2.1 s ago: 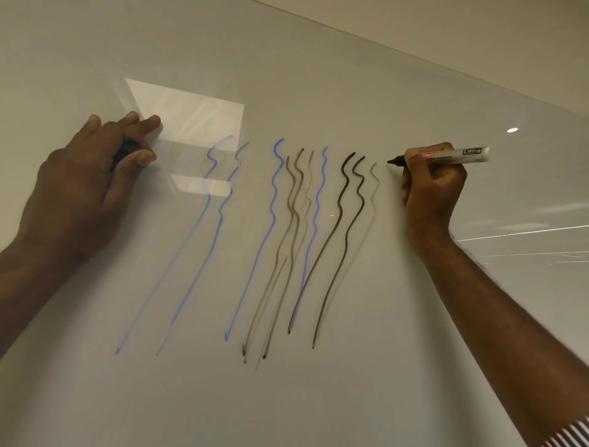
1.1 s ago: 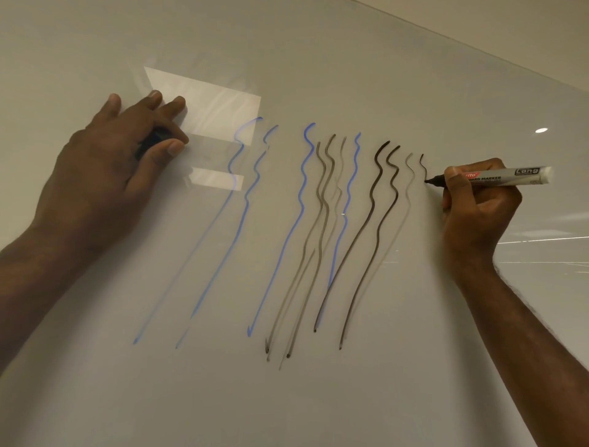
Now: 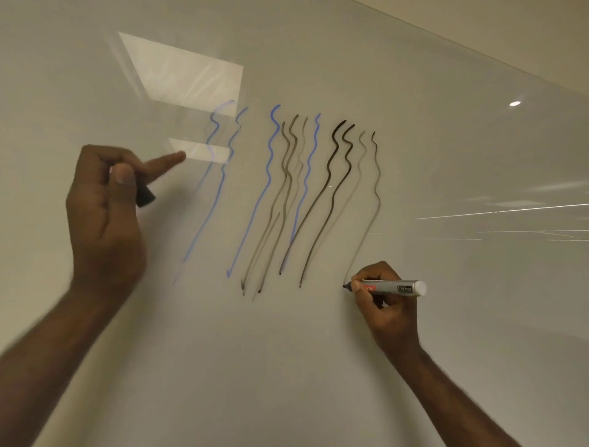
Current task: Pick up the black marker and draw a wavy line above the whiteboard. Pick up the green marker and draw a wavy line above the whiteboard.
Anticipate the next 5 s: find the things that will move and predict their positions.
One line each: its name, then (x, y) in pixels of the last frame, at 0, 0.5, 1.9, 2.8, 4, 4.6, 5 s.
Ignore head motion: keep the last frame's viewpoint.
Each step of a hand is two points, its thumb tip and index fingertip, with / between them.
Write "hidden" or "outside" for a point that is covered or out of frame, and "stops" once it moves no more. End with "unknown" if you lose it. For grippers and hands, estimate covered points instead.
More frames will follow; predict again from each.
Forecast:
black whiteboard marker: (385, 288) (322, 319) (237, 398) outside outside outside outside
black marker cap: (142, 194) (199, 260) (184, 383) outside hidden hidden outside
left hand: (125, 162)/(144, 172) (179, 244)/(196, 255) (187, 371)/(202, 367) outside outside outside outside
right hand: (353, 278)/(353, 286) (328, 310)/(287, 285) (233, 403)/(240, 377) outside outside outside outside

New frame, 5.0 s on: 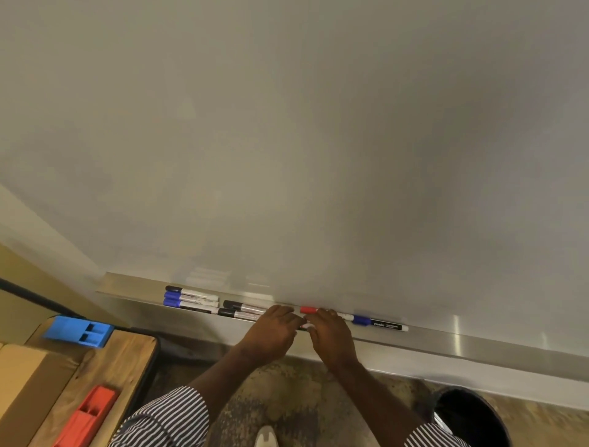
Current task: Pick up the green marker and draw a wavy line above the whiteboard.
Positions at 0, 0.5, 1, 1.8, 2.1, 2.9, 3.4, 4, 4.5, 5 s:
green marker with white barrel: (306, 325) (320, 327) (322, 324) (333, 268) (326, 270) (513, 149) hidden hidden hidden hidden
green marker cap: (290, 323) (305, 325) (294, 317) (285, 263) (286, 258) (303, 126) hidden hidden hidden hidden
left hand: (290, 337)/(299, 326) (296, 337)/(305, 324) (290, 311)/(293, 314) (279, 255)/(302, 240) (280, 248)/(305, 245) (335, 80)/(336, 127) unknown
right hand: (309, 333)/(305, 320) (314, 323)/(313, 323) (321, 331)/(313, 312) (302, 252)/(299, 263) (303, 251)/(296, 262) (453, 122)/(450, 134) unknown

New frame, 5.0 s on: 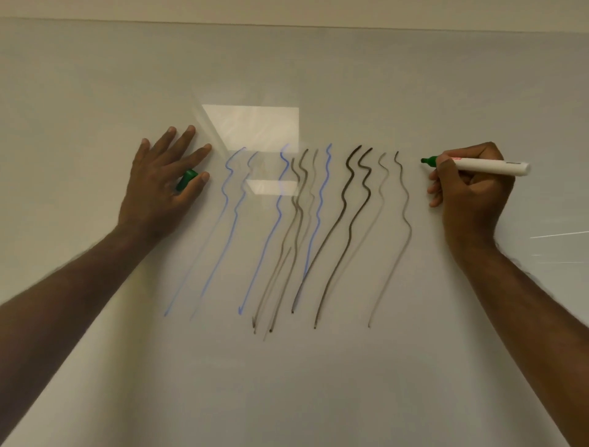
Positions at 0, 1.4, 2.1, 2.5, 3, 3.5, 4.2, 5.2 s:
green marker with white barrel: (476, 165) (491, 262) (486, 196) (457, 135) (466, 182) (464, 278) (453, 311) outside
green marker cap: (187, 179) (184, 179) (182, 179) (179, 179) (173, 179) (172, 180) (151, 269) outside
left hand: (203, 172)/(205, 144) (202, 171)/(205, 145) (201, 173)/(203, 147) (197, 172)/(199, 145) (191, 170)/(196, 147) (189, 170)/(195, 149) (173, 261)/(182, 240) outside
right hand: (445, 156)/(448, 160) (451, 249)/(456, 262) (448, 194)/(452, 195) (435, 132)/(436, 140) (441, 179)/(445, 189) (437, 269)/(442, 284) (420, 301)/(426, 311) outside

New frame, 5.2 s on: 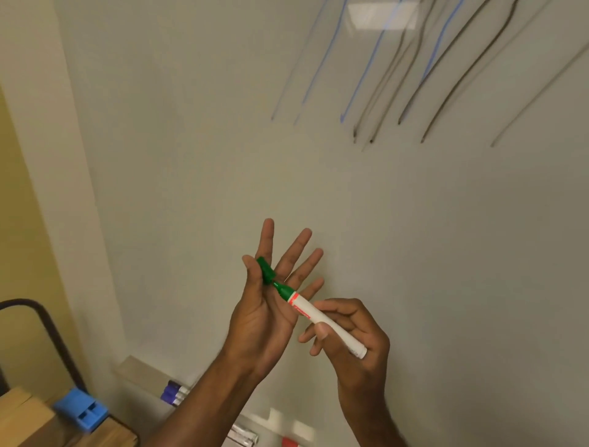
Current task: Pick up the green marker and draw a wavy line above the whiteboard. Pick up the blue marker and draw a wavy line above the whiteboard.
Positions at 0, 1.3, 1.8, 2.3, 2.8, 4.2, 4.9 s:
green marker with white barrel: (321, 320) (292, 312) (401, 367) (476, 395) outside outside hidden
green marker cap: (265, 270) (256, 289) (367, 342) (456, 382) (487, 408) outside hidden
left hand: (262, 253)/(275, 220) (246, 275)/(285, 278) (368, 327)/(412, 374) (467, 360)/(508, 336) (465, 383)/(485, 412) outside outside
right hand: (320, 320)/(318, 304) (281, 299)/(287, 289) (404, 362)/(386, 346) (483, 404)/(479, 398) (543, 446)/(518, 427) outside outside

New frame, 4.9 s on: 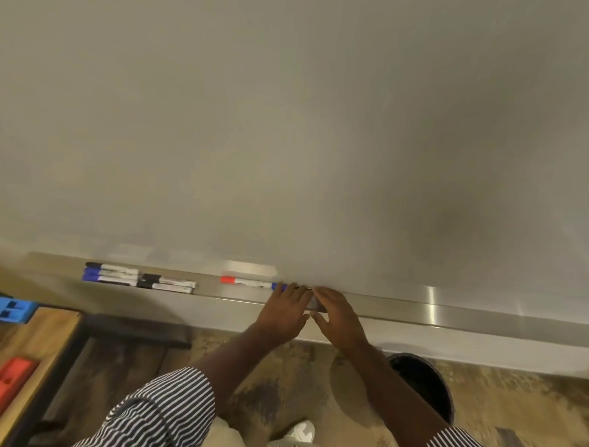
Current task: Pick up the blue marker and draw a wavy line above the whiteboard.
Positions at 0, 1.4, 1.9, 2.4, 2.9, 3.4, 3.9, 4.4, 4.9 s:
blue marker with black and white barrel: (311, 294) (299, 225) (260, 171) (271, 176) (358, 105) hidden hidden hidden hidden
blue marker cap: (279, 287) (267, 224) (235, 165) (243, 163) (219, 90) outside hidden hidden hidden
left hand: (305, 323)/(307, 297) (277, 222)/(282, 220) (218, 146)/(248, 144) (225, 144)/(256, 147) (188, 56)/(232, 79) unknown
right hand: (313, 311)/(314, 290) (286, 223)/(276, 219) (245, 158)/(235, 162) (260, 160)/(241, 162) (353, 78)/(327, 86) unknown

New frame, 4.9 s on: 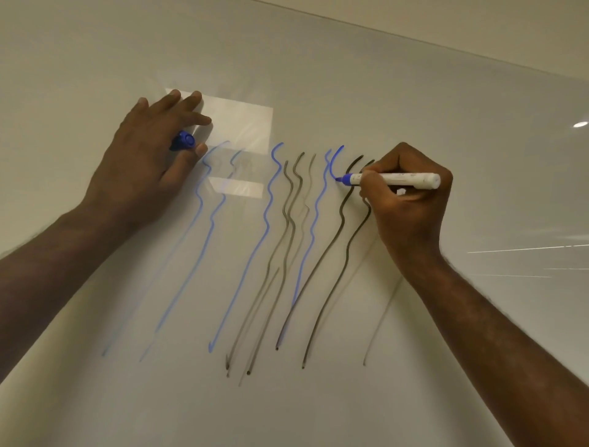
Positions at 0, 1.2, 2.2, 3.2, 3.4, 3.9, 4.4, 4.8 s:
blue marker with black and white barrel: (388, 180) (414, 122) (390, 265) (363, 368) (325, 397) (288, 392) (247, 424) outside
blue marker cap: (182, 141) (184, 147) (180, 152) (180, 276) (205, 322) (213, 347) (194, 392) outside
left hand: (196, 143)/(203, 120) (196, 150)/(205, 126) (194, 155)/(201, 132) (194, 253)/(240, 249) (192, 301)/(249, 272) (188, 318)/(252, 321) (184, 366)/(233, 392) outside
right hand: (367, 173)/(370, 187) (391, 116)/(396, 125) (365, 255)/(367, 266) (334, 362)/(336, 359) (330, 397)/(307, 367) (282, 400)/(275, 372) (255, 419)/(241, 396) outside

